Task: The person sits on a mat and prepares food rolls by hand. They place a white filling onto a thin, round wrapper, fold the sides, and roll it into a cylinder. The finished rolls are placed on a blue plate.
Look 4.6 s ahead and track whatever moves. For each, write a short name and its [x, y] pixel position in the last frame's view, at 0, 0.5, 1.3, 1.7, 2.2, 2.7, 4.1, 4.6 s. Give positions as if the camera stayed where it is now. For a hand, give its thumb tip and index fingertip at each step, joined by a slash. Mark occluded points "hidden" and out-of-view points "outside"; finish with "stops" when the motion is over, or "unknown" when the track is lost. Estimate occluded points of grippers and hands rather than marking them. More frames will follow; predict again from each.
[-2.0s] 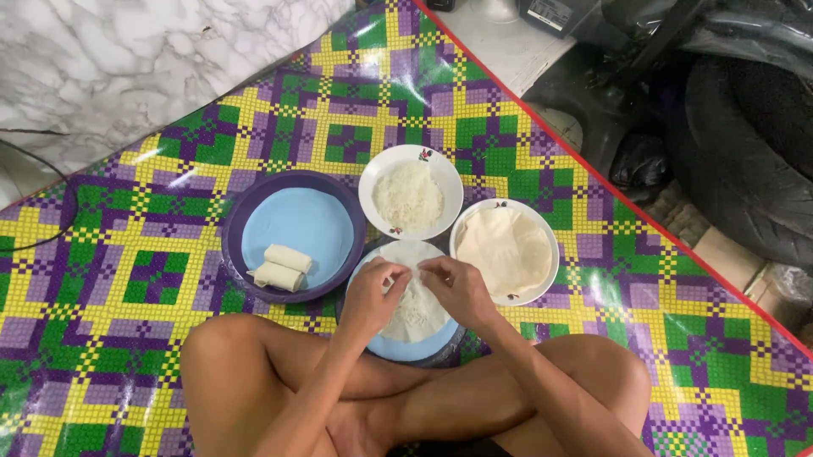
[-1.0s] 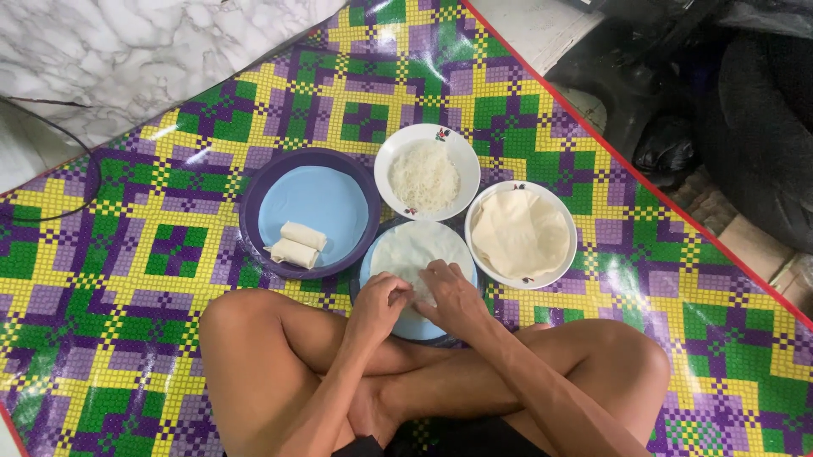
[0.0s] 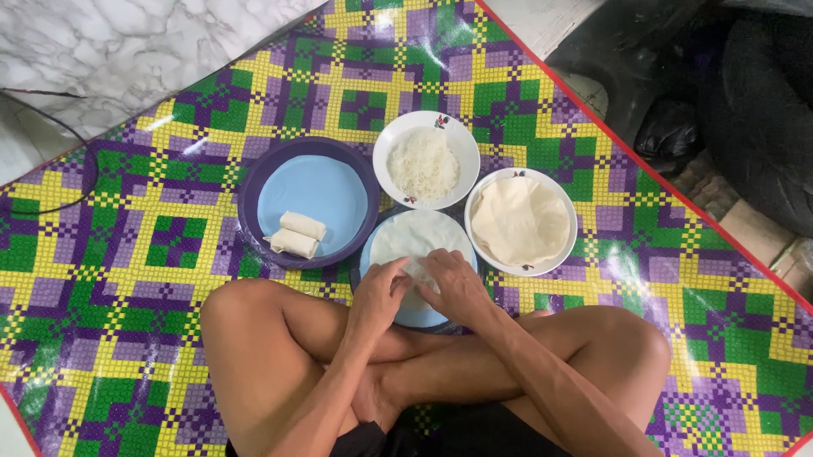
left hand: [407, 280]/[409, 255] [412, 273]/[411, 254] [397, 287]/[402, 246] [398, 279]/[398, 251] [407, 287]/[411, 269] [408, 286]/[409, 280] [382, 286]/[393, 258] [412, 293]/[413, 284]
right hand: [420, 284]/[418, 264] [430, 234]/[432, 233] [423, 270]/[427, 273] [418, 278]/[417, 278] [424, 290]/[422, 271] [426, 285]/[423, 271] [442, 291]/[434, 275] [429, 294]/[425, 283]

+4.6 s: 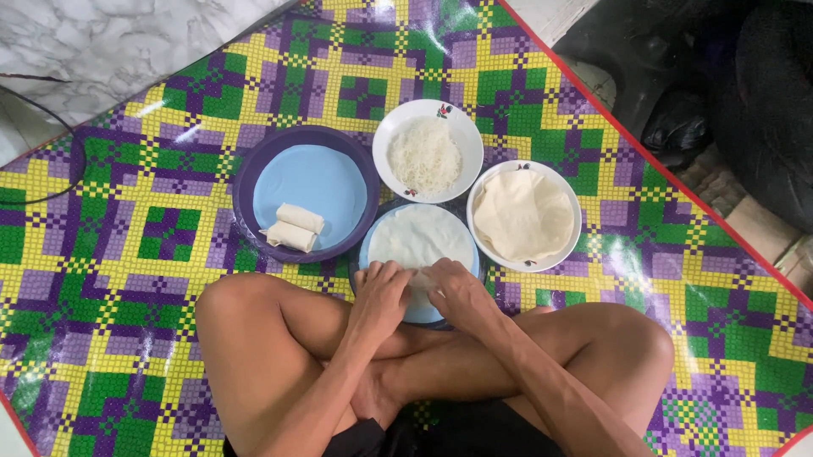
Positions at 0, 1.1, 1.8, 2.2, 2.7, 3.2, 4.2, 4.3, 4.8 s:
left hand: [412, 289]/[413, 280] [415, 283]/[409, 262] [415, 188]/[418, 186] [408, 177]/[413, 173] [403, 234]/[410, 223] [414, 277]/[412, 268] [403, 272]/[405, 264] [403, 276]/[408, 264] [407, 276]/[413, 263]
right hand: [429, 290]/[426, 278] [432, 281]/[429, 260] [445, 189]/[442, 179] [431, 171]/[432, 174] [439, 230]/[430, 223] [435, 271]/[430, 259] [431, 279]/[425, 254] [433, 276]/[428, 265] [431, 272]/[433, 268]

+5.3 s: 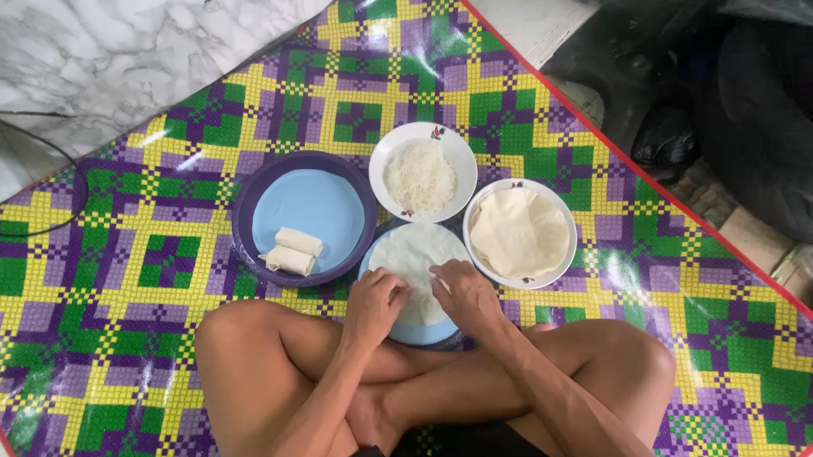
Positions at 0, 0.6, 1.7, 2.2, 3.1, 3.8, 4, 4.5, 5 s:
left hand: [410, 290]/[403, 291] [411, 207]/[416, 199] [424, 270]/[425, 253] [421, 208]/[426, 204] [416, 190]/[421, 188] [406, 288]/[413, 285] [405, 288]/[418, 276] [425, 306]/[402, 271] [416, 299]/[410, 291]
right hand: [434, 280]/[430, 271] [438, 200]/[435, 190] [438, 263]/[436, 256] [436, 207]/[434, 202] [445, 190]/[440, 184] [441, 286]/[437, 272] [439, 287]/[430, 280] [440, 275]/[421, 251] [432, 304]/[422, 268]

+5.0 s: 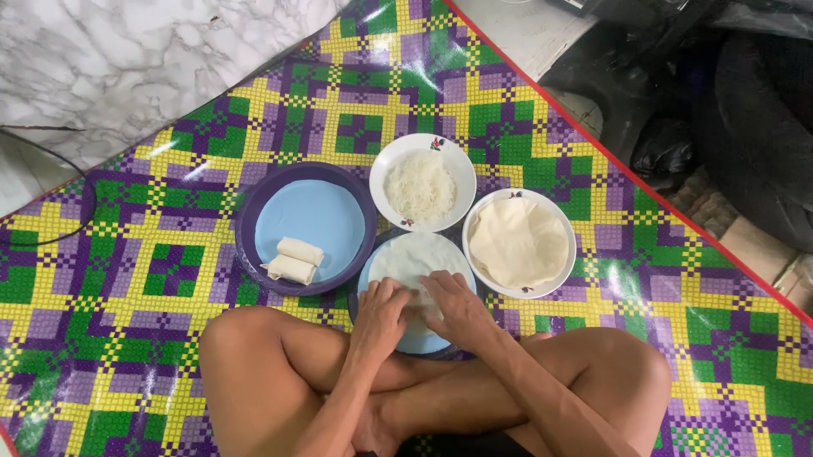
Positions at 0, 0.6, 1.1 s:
left hand: [413, 311]/[408, 303] [411, 315]/[401, 282] [415, 309]/[414, 290]

